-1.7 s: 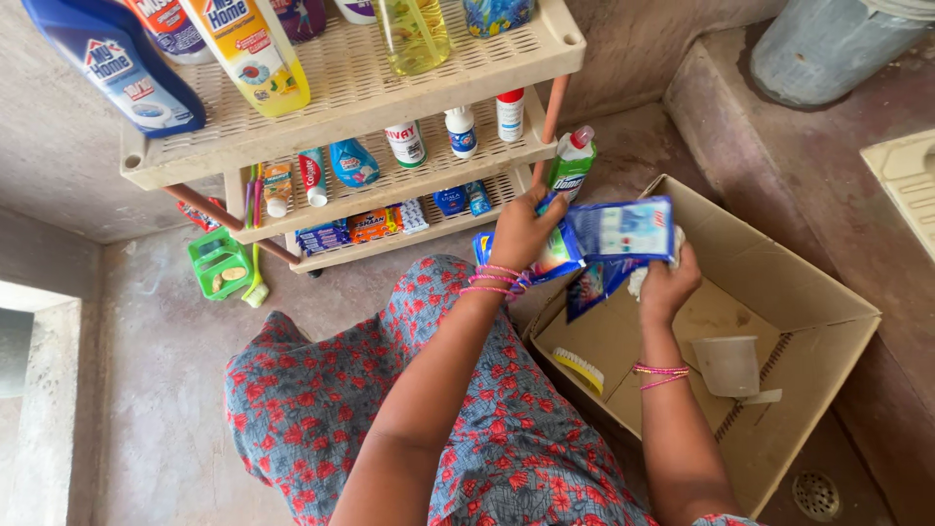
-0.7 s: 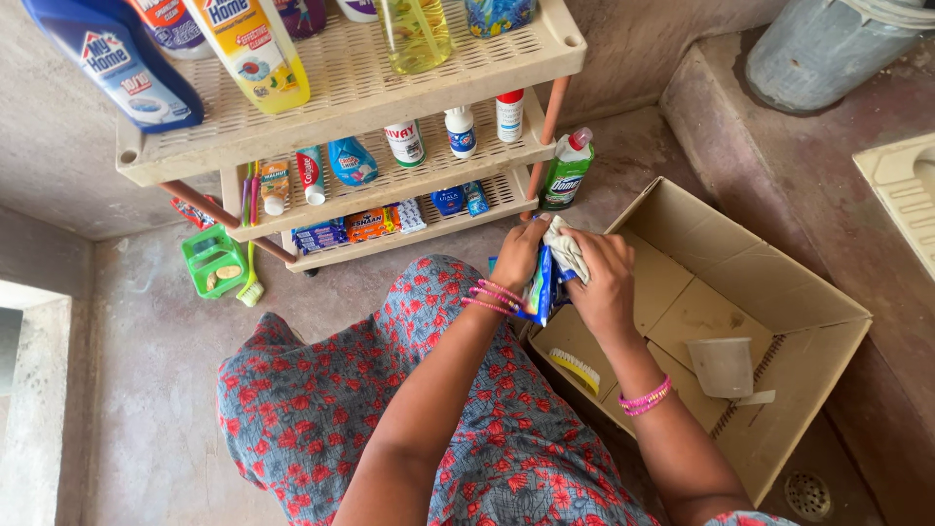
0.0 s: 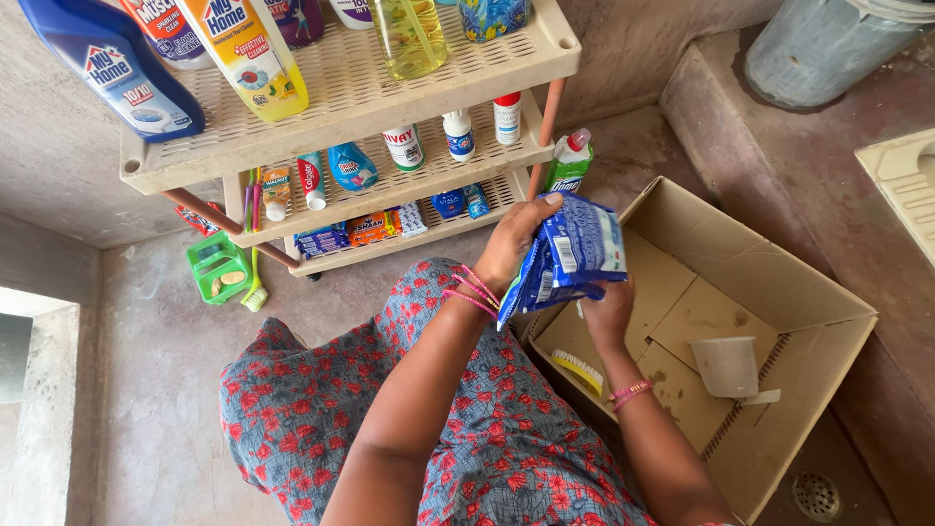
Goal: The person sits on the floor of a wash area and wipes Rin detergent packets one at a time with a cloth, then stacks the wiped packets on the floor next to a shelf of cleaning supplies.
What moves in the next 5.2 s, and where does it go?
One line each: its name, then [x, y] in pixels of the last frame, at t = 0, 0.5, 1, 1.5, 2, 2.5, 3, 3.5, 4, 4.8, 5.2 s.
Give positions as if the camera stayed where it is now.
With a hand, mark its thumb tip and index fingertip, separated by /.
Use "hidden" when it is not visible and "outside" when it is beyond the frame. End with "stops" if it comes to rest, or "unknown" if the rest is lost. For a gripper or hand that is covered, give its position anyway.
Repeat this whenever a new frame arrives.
strip of blue Rin detergent packets: [573, 251] [493, 223] [377, 229] [299, 292] [251, 331] [249, 339] [239, 330] [230, 336] [255, 300] [272, 297] [273, 275]
off-white wiping cloth: [583, 307] [569, 273] [491, 224] [391, 230] [317, 264] [322, 291] [316, 291] [254, 307] [281, 273] [269, 209] [300, 165]
left hand: [552, 198]/[564, 220] [432, 174]/[447, 181] [247, 227]/[268, 227] [215, 299]/[241, 309] [145, 344]/[172, 366] [143, 345]/[160, 355] [171, 309]/[189, 312] [156, 328]/[188, 323] [180, 284]/[216, 270] [206, 324]/[211, 313] [207, 338]/[205, 334]
right hand: [576, 280]/[588, 267] [573, 241]/[573, 230] [485, 167]/[465, 176] [344, 211]/[341, 215] [282, 261]/[277, 259] [284, 289]/[287, 285] [285, 290]/[287, 280] [226, 327]/[217, 312] [238, 273]/[239, 269] [223, 168]/[216, 149] [269, 104]/[258, 89]

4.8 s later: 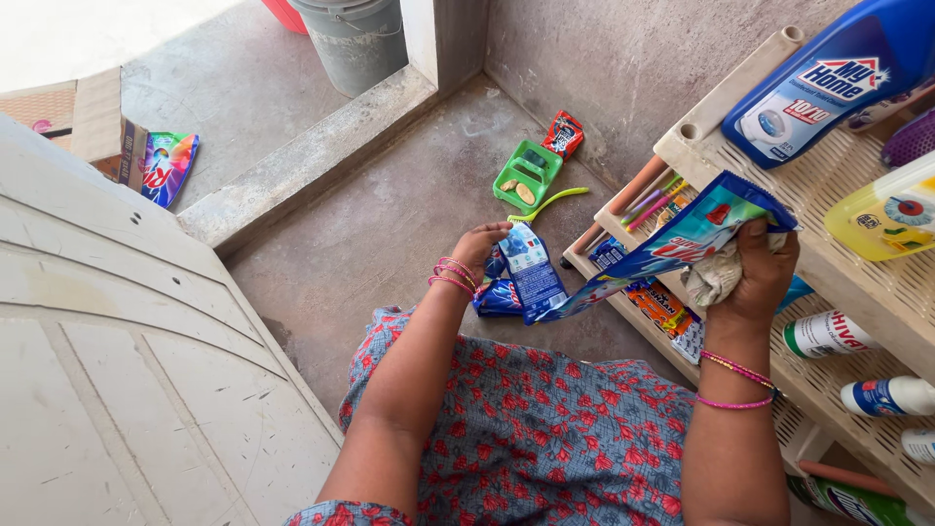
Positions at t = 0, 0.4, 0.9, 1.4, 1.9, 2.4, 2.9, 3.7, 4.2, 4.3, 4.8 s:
strip of blue Rin detergent packets: [584, 289] [611, 284] [645, 238] [628, 231] [596, 248] [599, 263] [538, 265] [543, 275] [553, 271] stops
off-white wiping cloth: [716, 275] [790, 283] [881, 270] [767, 263] [678, 265] [678, 256] [656, 214] [619, 210] [606, 219] [605, 210] [614, 223]
left hand: [511, 224]/[518, 218] [499, 233]/[500, 226] [524, 235]/[524, 218] [541, 228]/[538, 239] [534, 237]/[533, 227] [486, 176]/[570, 179] [528, 208]/[573, 188] [541, 202]/[593, 221] [549, 210]/[578, 225] [544, 202]/[573, 216] [549, 204]/[569, 221]
right hand: [754, 218]/[762, 191] [880, 234]/[879, 204] outside [828, 205]/[820, 209] [706, 211]/[704, 215] [704, 200]/[701, 205] [694, 225]/[676, 186] [627, 200]/[633, 181] [646, 198]/[649, 170] [645, 204]/[661, 175] [661, 214]/[643, 210]

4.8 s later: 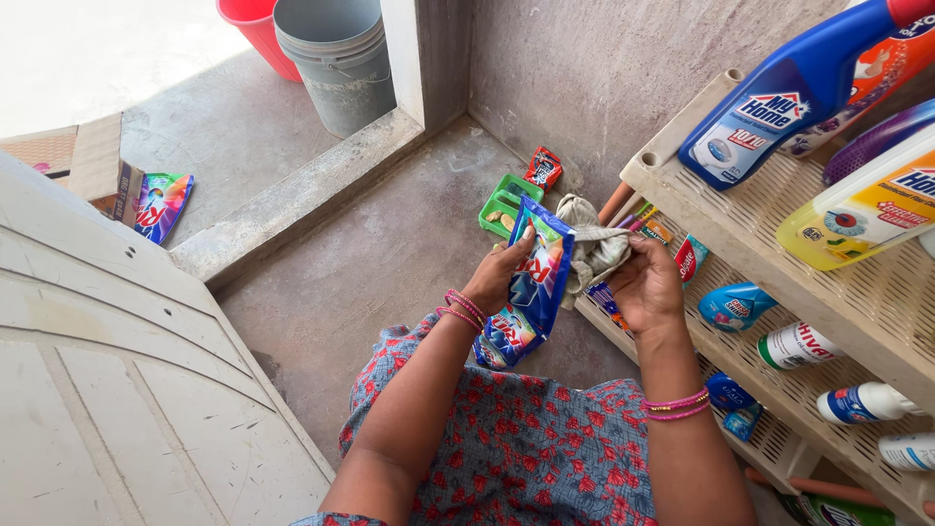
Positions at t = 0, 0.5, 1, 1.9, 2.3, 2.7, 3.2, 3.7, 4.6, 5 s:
off-white wiping cloth: [592, 245] [577, 267] [583, 264] [568, 243] [550, 258] [548, 250] [536, 252] [549, 237] [587, 239] [544, 259]
left hand: [530, 229]/[550, 245] [539, 236]/[576, 238] [538, 229]/[559, 240] [525, 222]/[563, 213] [509, 217]/[549, 198] [498, 219]/[569, 210] [515, 218]/[565, 204] [518, 221]/[569, 207] [522, 225]/[563, 228] [501, 214]/[546, 197]
right hand: [634, 236]/[617, 233] [611, 227]/[599, 230] [602, 242]/[566, 238] [560, 268]/[553, 237] [539, 283]/[535, 252] [544, 275]/[528, 248] [539, 276]/[516, 259] [542, 263]/[529, 234] [567, 252]/[578, 217] [531, 284]/[528, 244]

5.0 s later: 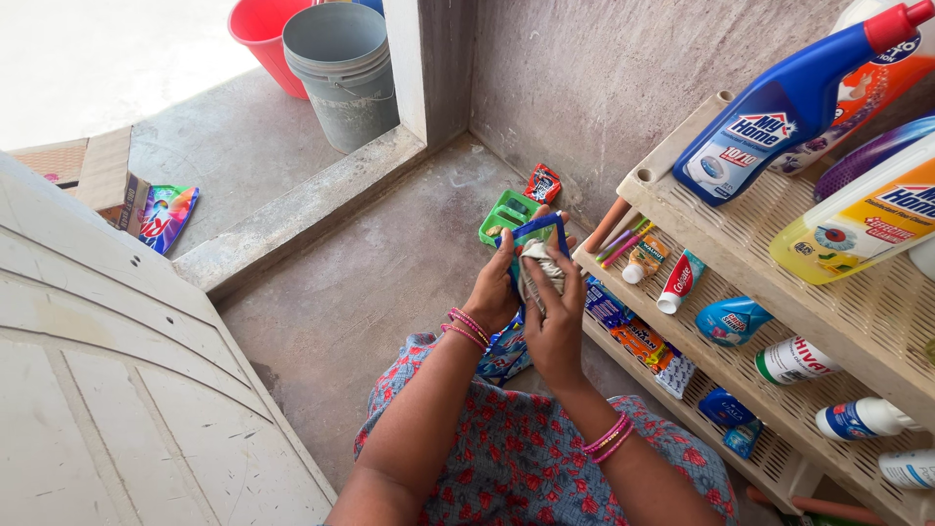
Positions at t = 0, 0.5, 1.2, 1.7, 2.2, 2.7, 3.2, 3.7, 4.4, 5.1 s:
strip of blue Rin detergent packets: [514, 310] [513, 319] [526, 306] [509, 301] [516, 289] [560, 238] [533, 235] [539, 236] [568, 259] [589, 272]
off-white wiping cloth: [542, 272] [536, 271] [570, 283] [556, 318] [561, 308] [581, 268] [542, 286] [544, 289] [627, 267] [594, 271]
left hand: [500, 228]/[544, 212] [508, 231]/[548, 227] [508, 234]/[550, 245] [487, 226]/[531, 237] [482, 212]/[524, 226] [552, 246]/[582, 248] [520, 232]/[547, 227] [527, 234]/[556, 238] [553, 247]/[576, 254] [573, 243]/[571, 250]
right hand: [528, 297]/[526, 258] [532, 297]/[514, 266] [556, 288]/[556, 259] [547, 323]/[543, 298] [553, 301]/[552, 282] [573, 268]/[582, 242] [540, 311]/[534, 290] [546, 310]/[539, 293] [623, 262]/[628, 244] [577, 287]/[596, 257]

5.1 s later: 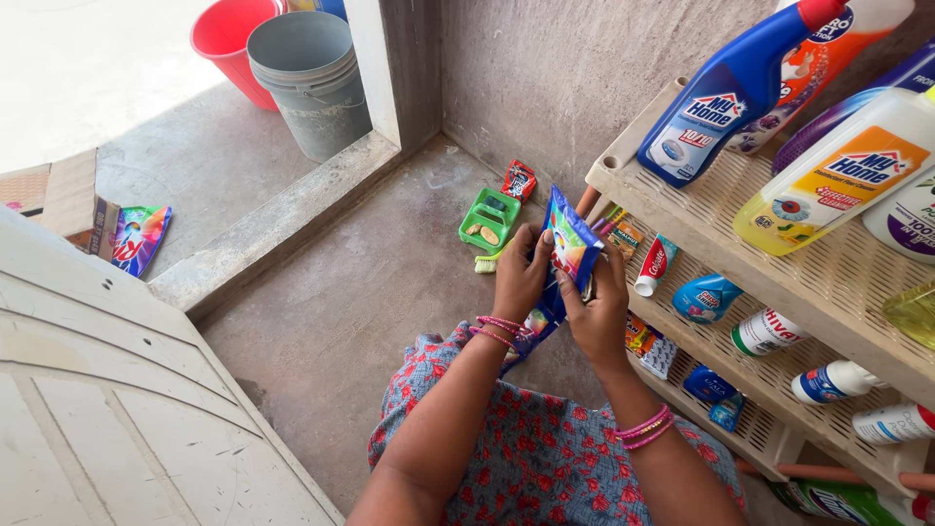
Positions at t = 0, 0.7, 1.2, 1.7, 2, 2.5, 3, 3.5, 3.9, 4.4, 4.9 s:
strip of blue Rin detergent packets: [567, 260] [548, 243] [516, 253] [505, 262] [542, 276] [524, 277] [536, 286] [524, 276] [545, 282] [594, 280] [578, 283]
off-white wiping cloth: [571, 259] [528, 265] [513, 264] [532, 270] [561, 250] [549, 303] [527, 353] [518, 344] [546, 335] [581, 330] [623, 323]
left hand: [549, 233]/[548, 241] [527, 231]/[583, 237] [492, 215]/[580, 209] [487, 223]/[538, 222] [534, 239]/[561, 229] [509, 231]/[522, 237] [517, 222]/[539, 227] [502, 211]/[523, 208] [506, 202]/[543, 192] [583, 300]/[579, 279] [572, 284]/[575, 294]
right hand: [555, 275]/[571, 244] [543, 288]/[527, 259] [524, 291]/[508, 256] [517, 304]/[531, 257] [567, 270]/[569, 246] [567, 276]/[545, 260] [531, 287]/[513, 286] [511, 340]/[515, 282] [533, 290]/[536, 280] [591, 273]/[597, 253] [597, 261]/[599, 269]

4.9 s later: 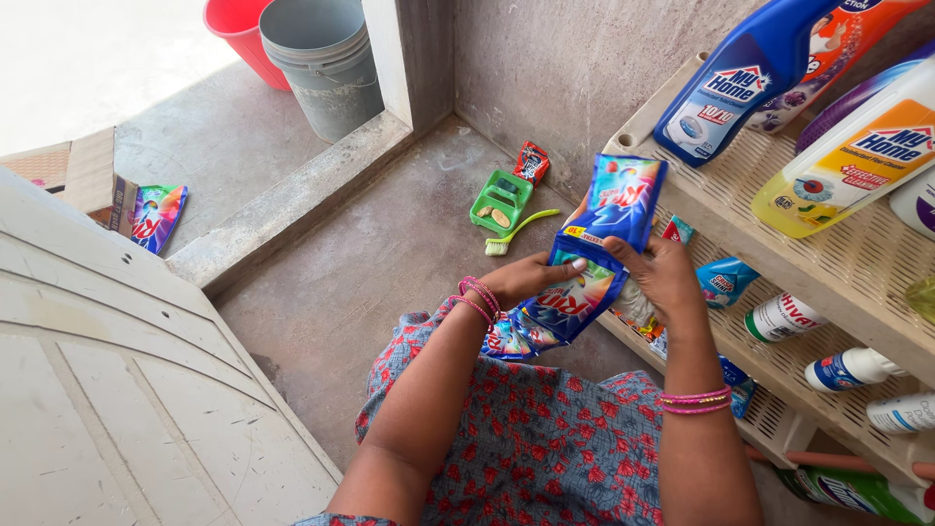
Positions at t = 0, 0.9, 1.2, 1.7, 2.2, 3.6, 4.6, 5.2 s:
strip of blue Rin detergent packets: [589, 263] [511, 230] [518, 237] [523, 245] [529, 239] [547, 273] [541, 272] [531, 264]
off-white wiping cloth: [633, 304] [550, 260] [539, 275] [563, 231] [573, 248] [620, 265] [589, 281] hidden
left hand: [582, 264]/[585, 275] [483, 192]/[535, 196] [478, 186]/[538, 185] [527, 214]/[562, 217] [510, 196]/[549, 203] [557, 235]/[565, 245] [539, 208]/[551, 223] [527, 197]/[537, 206]
right hand: [609, 240]/[610, 249] [543, 265]/[558, 236] [539, 276]/[557, 249] [557, 250]/[564, 217] [567, 248]/[579, 220] [633, 260]/[623, 230] [581, 292]/[568, 249] [537, 296]/[534, 272]

